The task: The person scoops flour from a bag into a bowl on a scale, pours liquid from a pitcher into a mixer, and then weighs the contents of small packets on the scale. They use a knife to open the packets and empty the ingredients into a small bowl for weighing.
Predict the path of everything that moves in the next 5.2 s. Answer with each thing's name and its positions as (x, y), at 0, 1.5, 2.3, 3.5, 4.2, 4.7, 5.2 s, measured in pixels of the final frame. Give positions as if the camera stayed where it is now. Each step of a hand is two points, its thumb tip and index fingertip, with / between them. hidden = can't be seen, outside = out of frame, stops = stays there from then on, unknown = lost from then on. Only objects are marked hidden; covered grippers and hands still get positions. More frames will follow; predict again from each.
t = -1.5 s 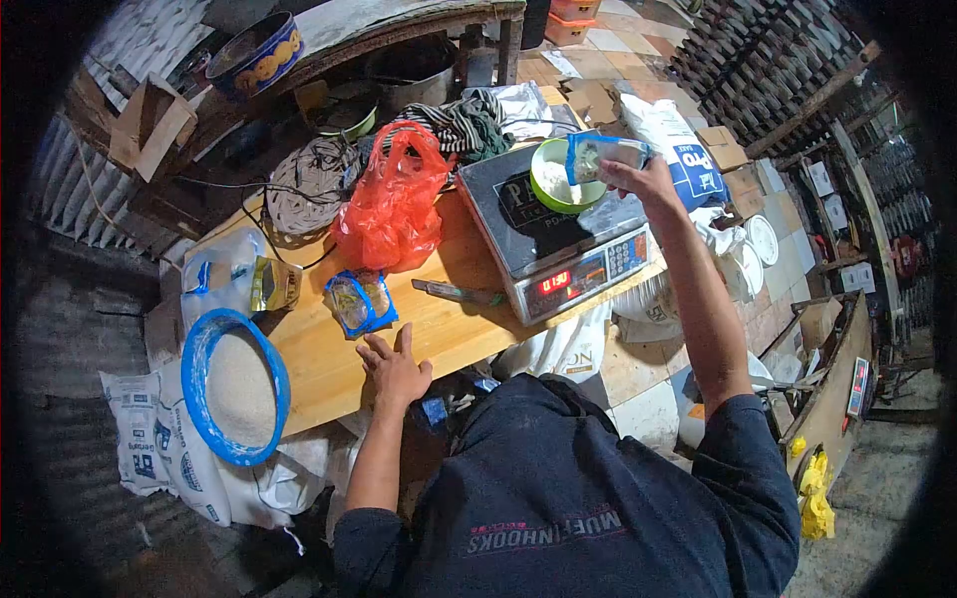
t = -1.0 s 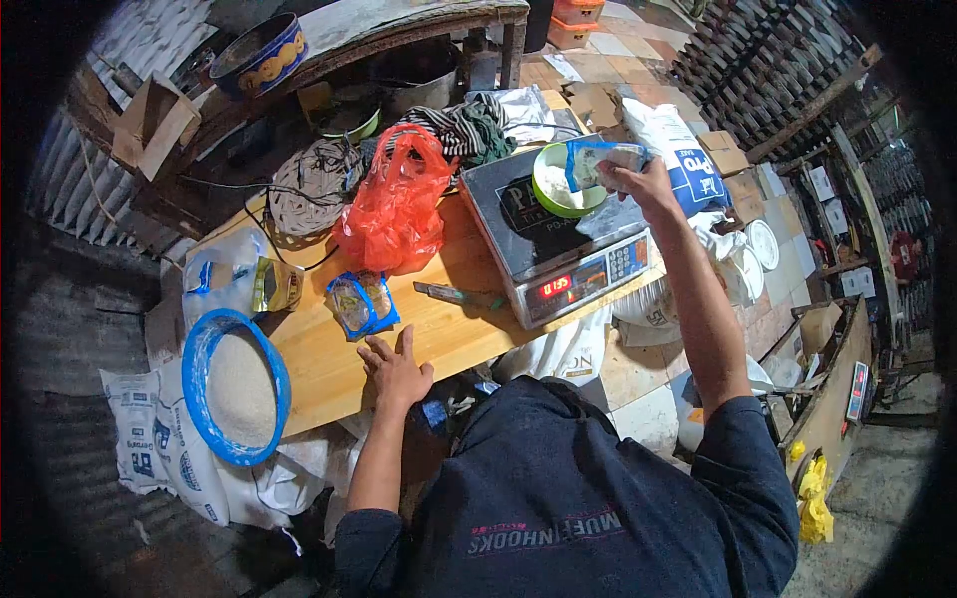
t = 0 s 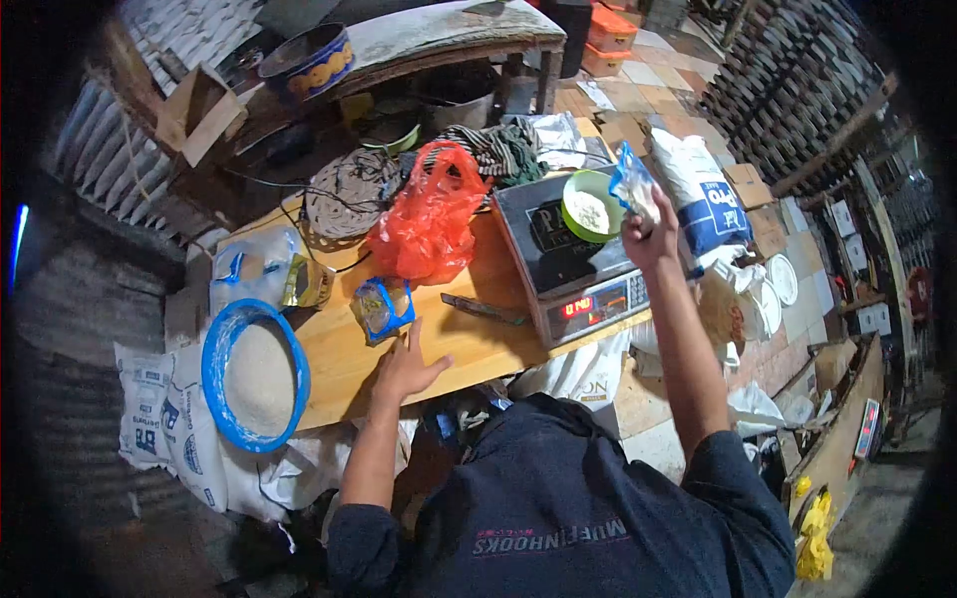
clear and blue powder packet: (634, 187) (401, 139) (393, 135) stops
open gold foil pouch: (307, 281) (307, 281) (307, 281) (533, 300) (674, 221) (640, 189) (629, 185)
left hand: (449, 360)/(416, 318) (398, 146)/(391, 135) (273, 282)/(262, 264) (475, 300)/(500, 272) (578, 320)/(568, 251) (504, 375)/(493, 343) (527, 383)/(515, 354)
right hand: (656, 186)/(641, 191) (670, 363)/(658, 357) (629, 332)/(642, 314) (595, 302)/(536, 275) (721, 255)/(696, 218) (665, 194)/(667, 159) (652, 178)/(660, 149)

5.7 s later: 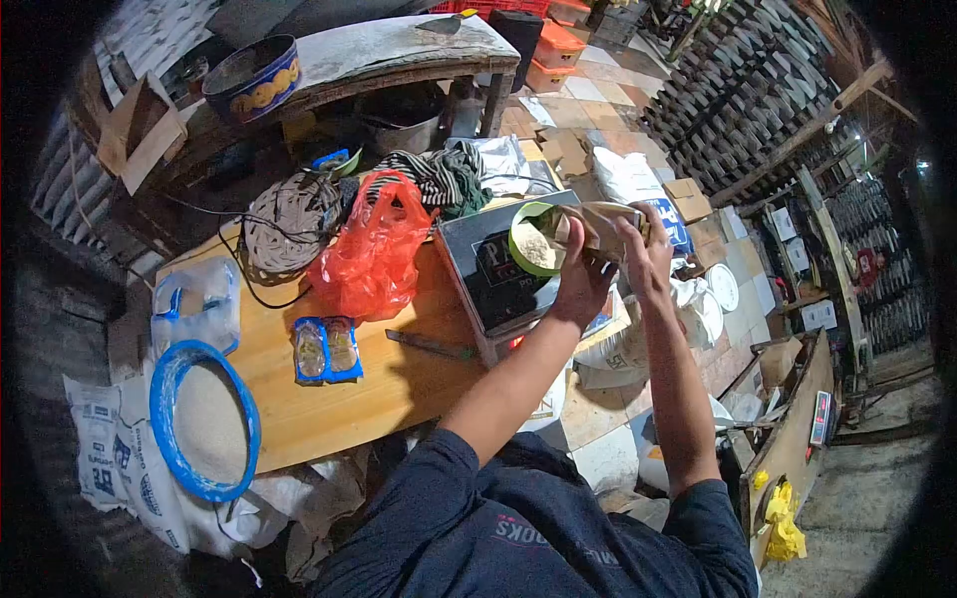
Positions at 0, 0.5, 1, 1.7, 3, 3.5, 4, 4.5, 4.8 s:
open gold foil pouch: (598, 229) (585, 222) (593, 218) (611, 219) (589, 218) (570, 206) (581, 291) (649, 423) (719, 455)
flat blue plastic wrapper: (326, 350) (326, 350) (326, 350) (326, 350) (326, 350) (326, 350) (329, 335) (578, 379) (735, 433)
left hand: (567, 223)/(599, 216) (558, 216)/(604, 201) (555, 211)/(606, 184) (583, 212)/(614, 204) (584, 215)/(618, 196) (591, 236)/(591, 220) (355, 352)/(311, 328) (595, 392)/(588, 361) (731, 457)/(735, 439)
right hand: (624, 219)/(630, 211) (603, 253)/(632, 198) (604, 240)/(639, 180) (639, 237)/(660, 192) (612, 251)/(642, 193) (617, 241)/(651, 195) (583, 328)/(570, 312) (674, 437)/(664, 423) (722, 471)/(723, 445)

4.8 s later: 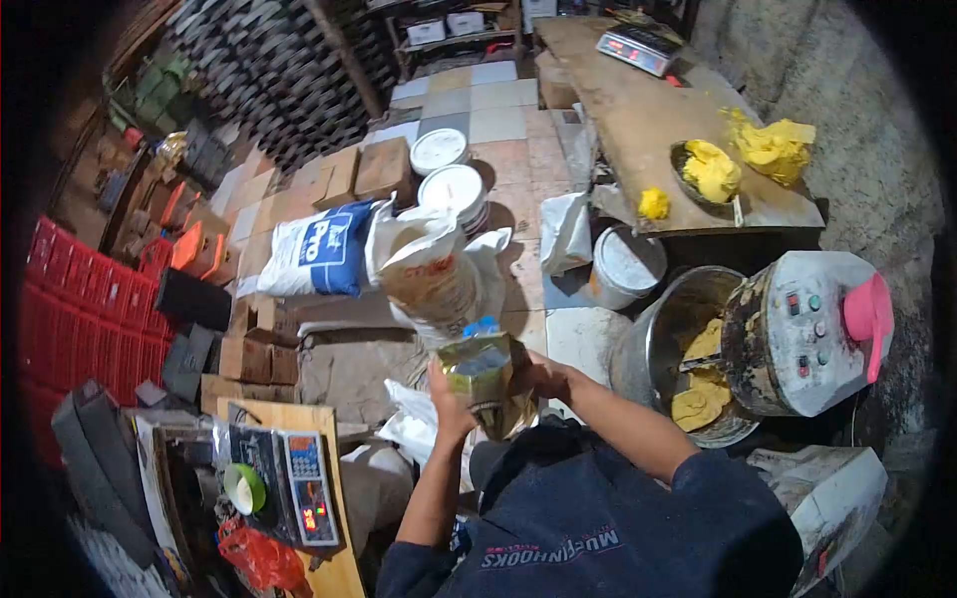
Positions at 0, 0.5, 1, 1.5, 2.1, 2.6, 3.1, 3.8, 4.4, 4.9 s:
open gold foil pouch: (486, 380) (586, 234) (574, 253) hidden hidden hidden hidden hidden hidden hidden
flat blue plastic wrapper: (480, 329) (563, 222) (582, 246) hidden hidden hidden hidden hidden hidden hidden
gold foil brick packet: hidden hidden hidden (588, 111) (588, 111) (593, 116) (598, 121) (476, 90) (387, 87) (373, 109)
white woven sack: (565, 232) (565, 232) (565, 218) (559, 223) (543, 196) (547, 185) stops
left hand: (481, 382)/(464, 358) (522, 222)/(522, 213) (561, 222)/(557, 212) (533, 188)/(535, 182) (549, 158)/(551, 155) (487, 160)/(483, 159) (484, 152)/(484, 152) (473, 100)/(459, 103) (404, 110)/(380, 109) (397, 143)/(367, 143)
right hand: (509, 387)/(485, 357) (595, 238)/(596, 231) (575, 254)/(589, 248) (554, 233)/(560, 229) (541, 161)/(547, 167) (560, 104)/(566, 97) (591, 125)/(601, 123) (472, 95)/(486, 91) (397, 81)/(376, 75) (394, 100)/(368, 100)

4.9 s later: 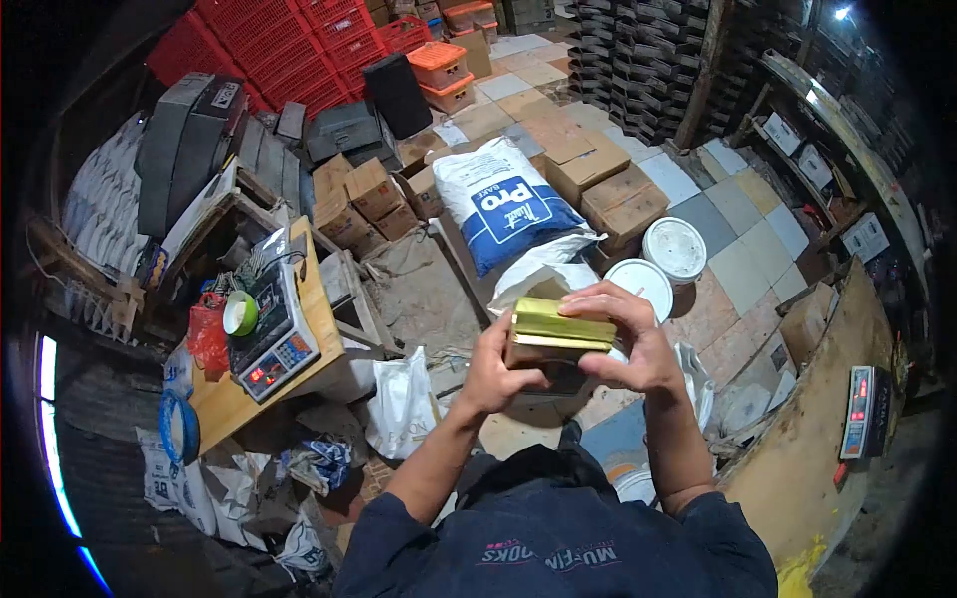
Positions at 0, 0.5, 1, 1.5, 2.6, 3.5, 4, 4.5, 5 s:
gold foil brick packet: (561, 332) (380, 484) (351, 576) outside (169, 446) (195, 411) stops
utility knife: hidden (238, 383) (238, 383) (238, 383) (238, 383) (234, 381) (205, 387) (205, 397) (204, 407)
left hand: (544, 376)/(536, 317) (376, 488)/(395, 459) (354, 557)/(373, 541) (325, 578)/(345, 563) (185, 460)/(170, 441) (206, 416)/(196, 410) (206, 418)/(197, 405) (205, 420)/(196, 408) (209, 411)/(215, 404)
right hand: (583, 365)/(572, 312) (381, 496)/(384, 475) (349, 596)/(368, 596) outside (173, 438)/(180, 439) (240, 390)/(237, 381) (201, 402)/(211, 397) (149, 336)/(161, 328) (204, 415)/(202, 403)

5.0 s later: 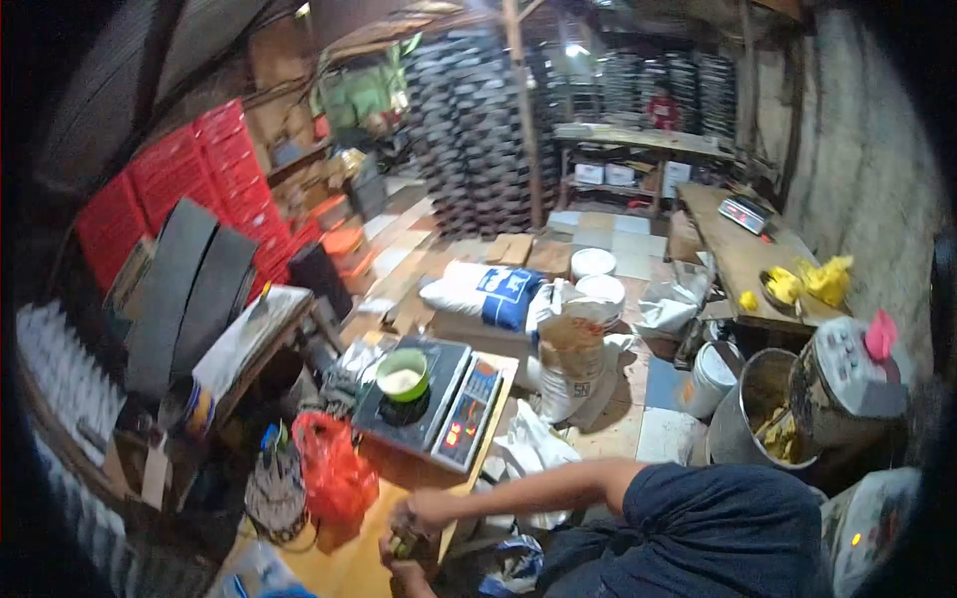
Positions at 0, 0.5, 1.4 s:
right hand: (417, 525)/(397, 518) (422, 528)/(397, 516) (433, 523)/(429, 513)

